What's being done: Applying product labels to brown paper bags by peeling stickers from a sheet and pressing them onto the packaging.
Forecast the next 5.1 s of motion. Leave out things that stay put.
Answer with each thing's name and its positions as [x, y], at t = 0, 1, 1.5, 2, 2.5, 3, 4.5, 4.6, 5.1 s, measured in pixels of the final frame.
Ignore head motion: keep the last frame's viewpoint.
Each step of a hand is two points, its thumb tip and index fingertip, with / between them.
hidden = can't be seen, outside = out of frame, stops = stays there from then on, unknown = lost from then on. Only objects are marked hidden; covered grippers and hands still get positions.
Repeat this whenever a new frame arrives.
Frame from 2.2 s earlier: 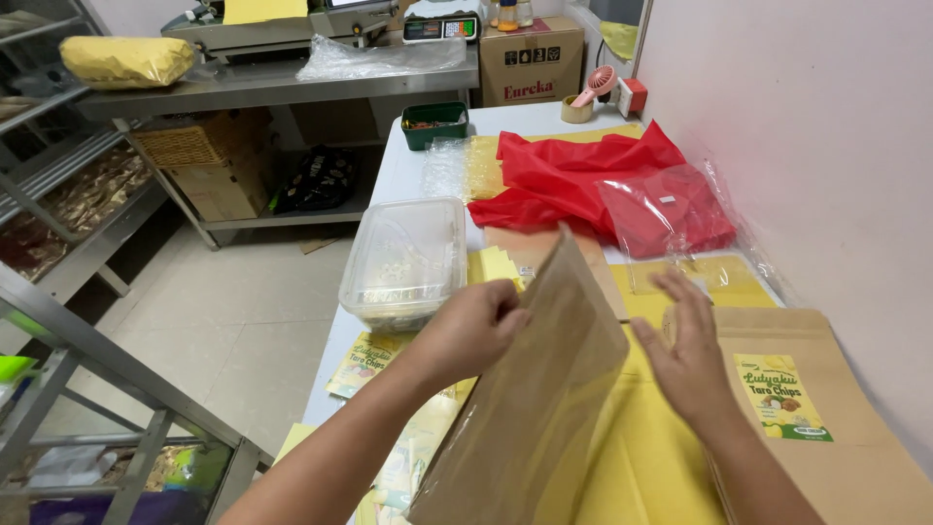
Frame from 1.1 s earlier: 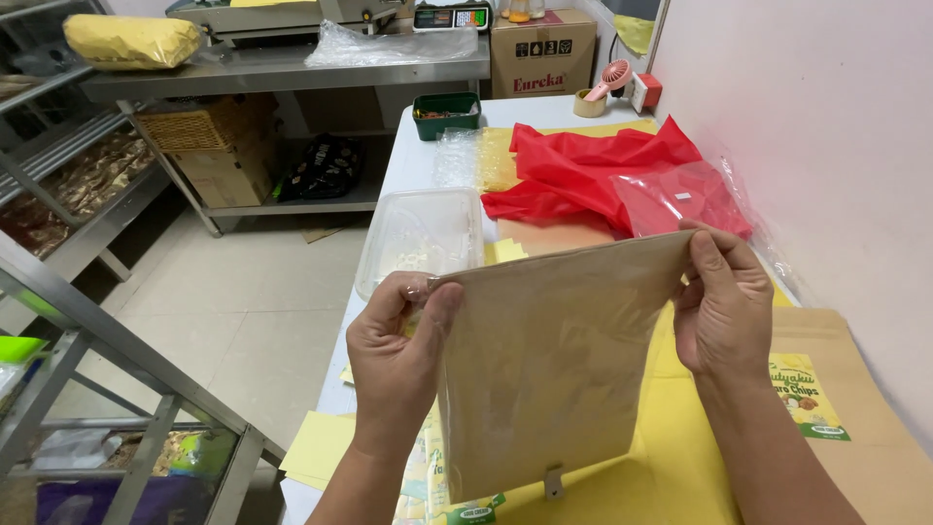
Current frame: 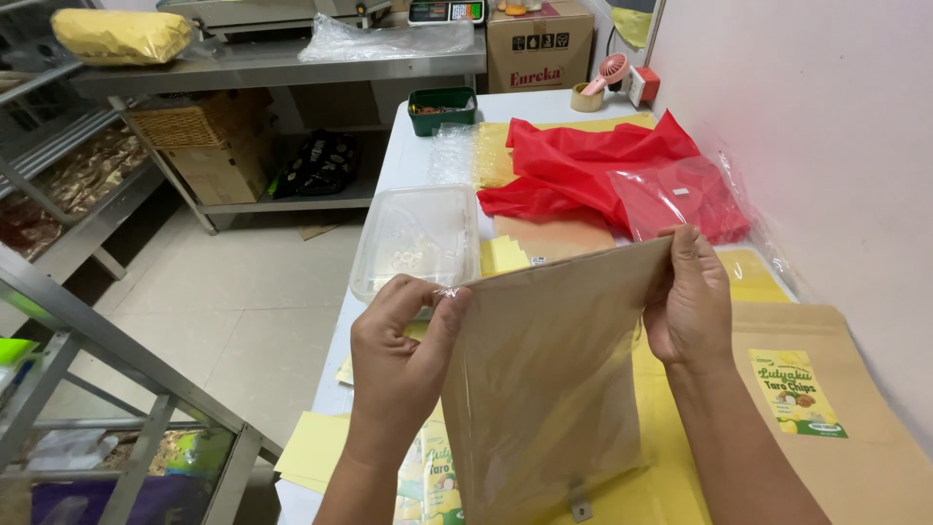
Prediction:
stack of brown paper bags: [551, 386] [510, 385] [423, 338] [404, 334] [395, 367] [386, 397] [654, 451] [623, 451] [606, 448]
clear plastic wrapper: [554, 391] [603, 371] [647, 359] [636, 402] [705, 219] [648, 187] [669, 197] stops
left hand: [459, 295]/[453, 324] [428, 316]/[420, 323] [286, 294]/[289, 301] [271, 293]/[275, 309] unknown
right hand: [685, 225]/[666, 239] [729, 211]/[720, 228] [791, 250]/[772, 255] [696, 335]/[699, 298] [809, 217]/[826, 209] [681, 228]/[668, 247] [672, 394]/[621, 398] [730, 401]/[673, 380] [689, 432]/[682, 381]

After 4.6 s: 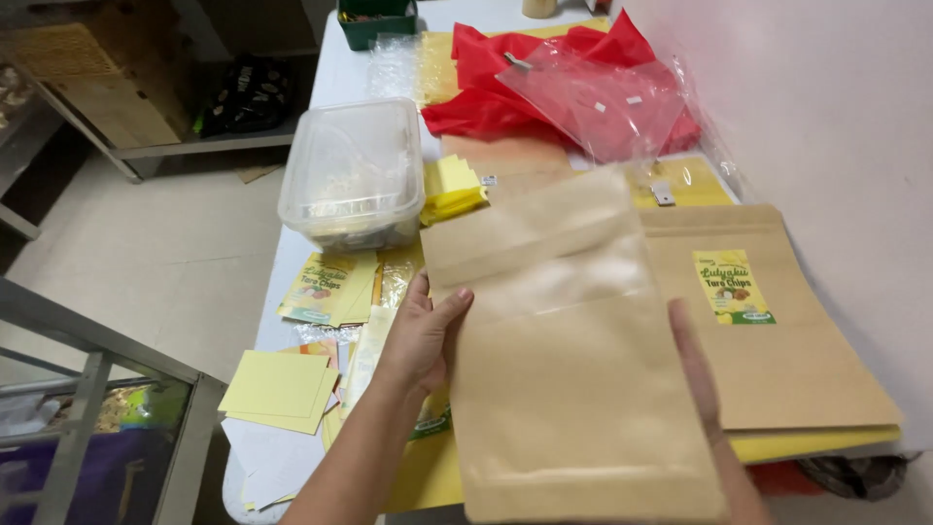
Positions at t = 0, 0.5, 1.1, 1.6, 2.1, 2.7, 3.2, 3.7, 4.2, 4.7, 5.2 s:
stack of brown paper bags: [571, 357] [555, 355] [512, 197] [530, 345] [544, 359] [528, 352] stops
yellow taro chips label: hidden hidden hidden [411, 383] [411, 383] [411, 383] [411, 383] [405, 385] [465, 330] [530, 312] [531, 311]
left hand: [473, 289]/[453, 261] [467, 286]/[471, 253] [430, 330]/[427, 319] [456, 268]/[453, 223] [493, 265]/[499, 237] [544, 393]/[538, 335] [387, 356]/[394, 331] [411, 400]/[376, 358] [458, 311]/[452, 301] [495, 286]/[500, 286] [494, 304]/[502, 305]
right hand: [671, 300]/[618, 285] [633, 333]/[628, 287] [671, 326]/[649, 275] [636, 430]/[602, 423] [633, 505]/[595, 524] [537, 390]/[542, 326] [541, 385]/[566, 321] [543, 385]/[566, 320] [497, 332]/[493, 272] [510, 295]/[514, 285] [505, 308]/[508, 297]

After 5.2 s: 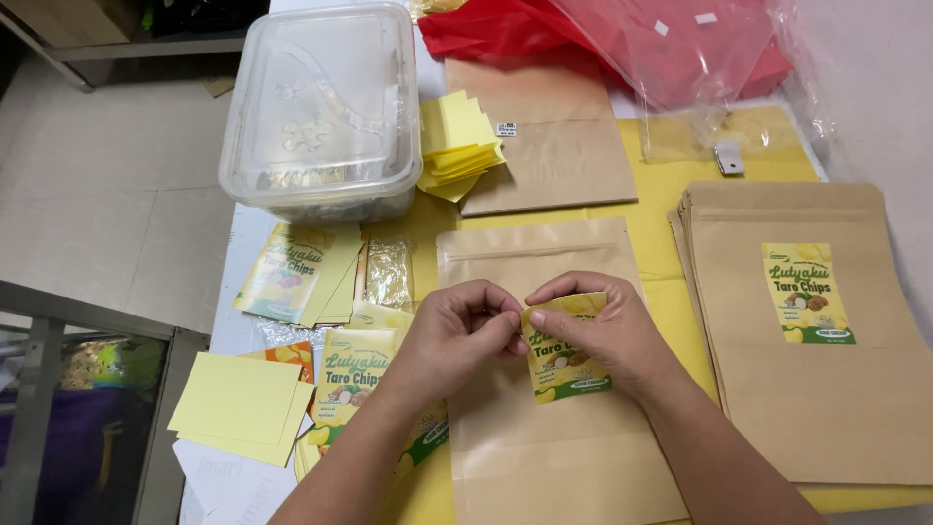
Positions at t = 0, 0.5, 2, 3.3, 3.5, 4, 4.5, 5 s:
yellow taro chips label: [566, 347] [569, 354] [570, 372] stops
left hand: [513, 319]/[523, 319] [521, 327]/[529, 327] [517, 333]/[521, 336] [520, 333]/[524, 338] [519, 334]/[525, 340] [517, 343]/[528, 349] [517, 343]/[523, 349] [515, 338]/[517, 348]
right hand: [526, 324]/[529, 305] [532, 328]/[534, 313] [534, 333]/[531, 321] [534, 335]/[532, 322] [533, 339]/[531, 326] [533, 349]/[530, 333] [533, 349]/[530, 335] [533, 339]/[529, 326]

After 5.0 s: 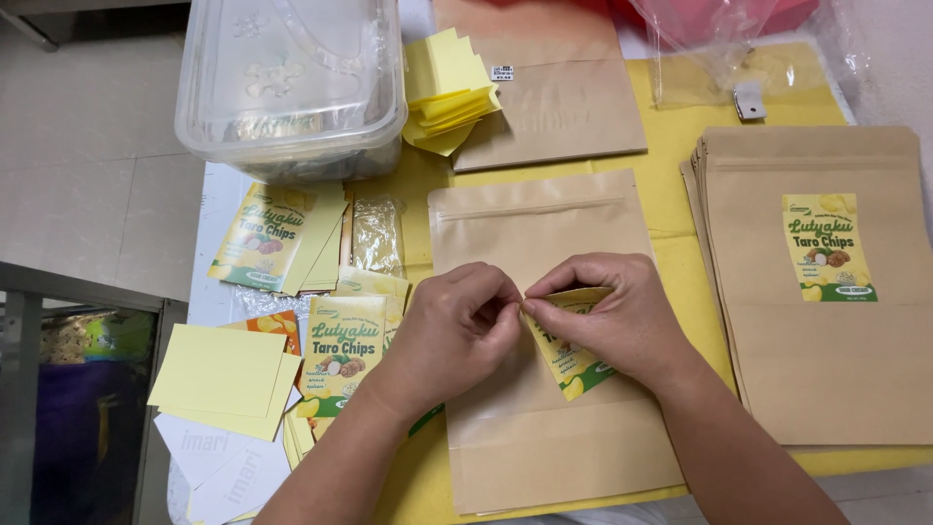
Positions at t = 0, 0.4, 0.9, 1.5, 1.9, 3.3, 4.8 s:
yellow taro chips label: [571, 344] [545, 309] [518, 268] [532, 256] [537, 244] [538, 282] [552, 289]
left hand: [511, 306]/[513, 316] [499, 300]/[512, 310] [529, 315]/[530, 322] [504, 268]/[499, 283] [494, 263]/[469, 228] [510, 270]/[493, 294] [527, 336]/[530, 293]
right hand: [531, 307]/[527, 292] [518, 299]/[570, 201] [533, 313]/[542, 287] [542, 284]/[542, 275] [554, 275]/[551, 258] [555, 257]/[550, 275] [569, 335]/[572, 288]

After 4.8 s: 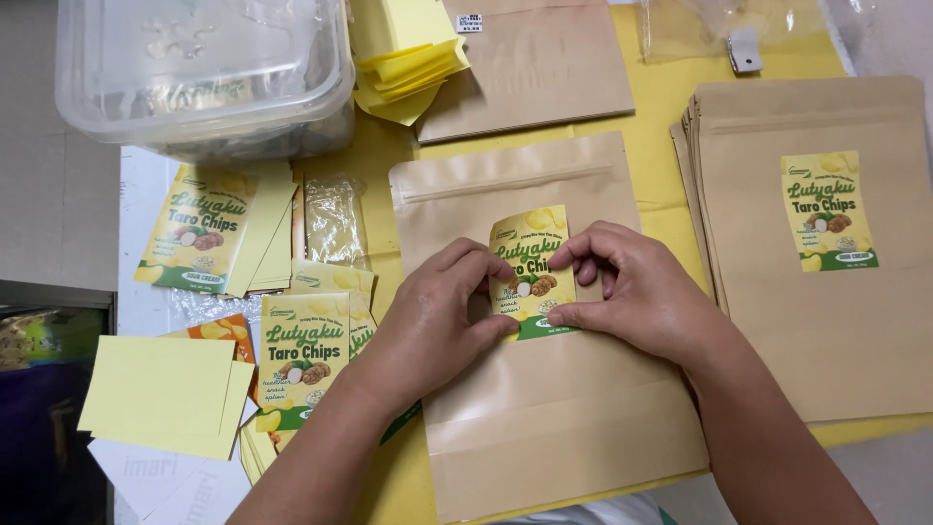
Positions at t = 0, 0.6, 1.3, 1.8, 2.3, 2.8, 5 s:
yellow taro chips label: [534, 273] [530, 271] [531, 274] [530, 274] [529, 274] [523, 279] [538, 307]
left hand: [508, 326]/[509, 279] [506, 330]/[507, 281] [507, 328]/[508, 281] [508, 330]/[509, 283] [507, 331]/[501, 283] [510, 323]/[523, 283] [454, 32]/[478, 30]
right hand: [553, 321]/[555, 269] [553, 323]/[552, 271] [552, 326]/[553, 272] [552, 326]/[553, 273] [554, 322]/[554, 282] [555, 319]/[526, 278] [483, 298]/[478, 239]

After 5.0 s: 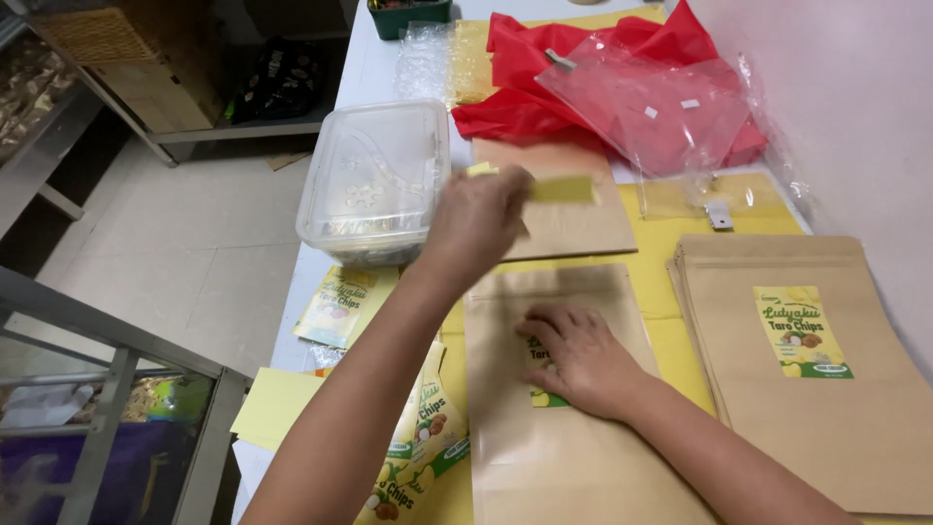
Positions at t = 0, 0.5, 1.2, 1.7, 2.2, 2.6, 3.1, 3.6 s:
yellow sticker backing paper: [554, 190] [480, 184] stops
left hand: [514, 205]/[527, 204] [484, 335]/[493, 317] [499, 436]/[494, 400] [511, 437]/[491, 385] [511, 440]/[491, 382] [505, 438]/[480, 378] stops
right hand: [523, 373]/[521, 331] [598, 370]/[618, 321] [627, 386]/[648, 345] [635, 386]/[657, 344] [644, 398]/[661, 348] [639, 400]/[659, 350] stops

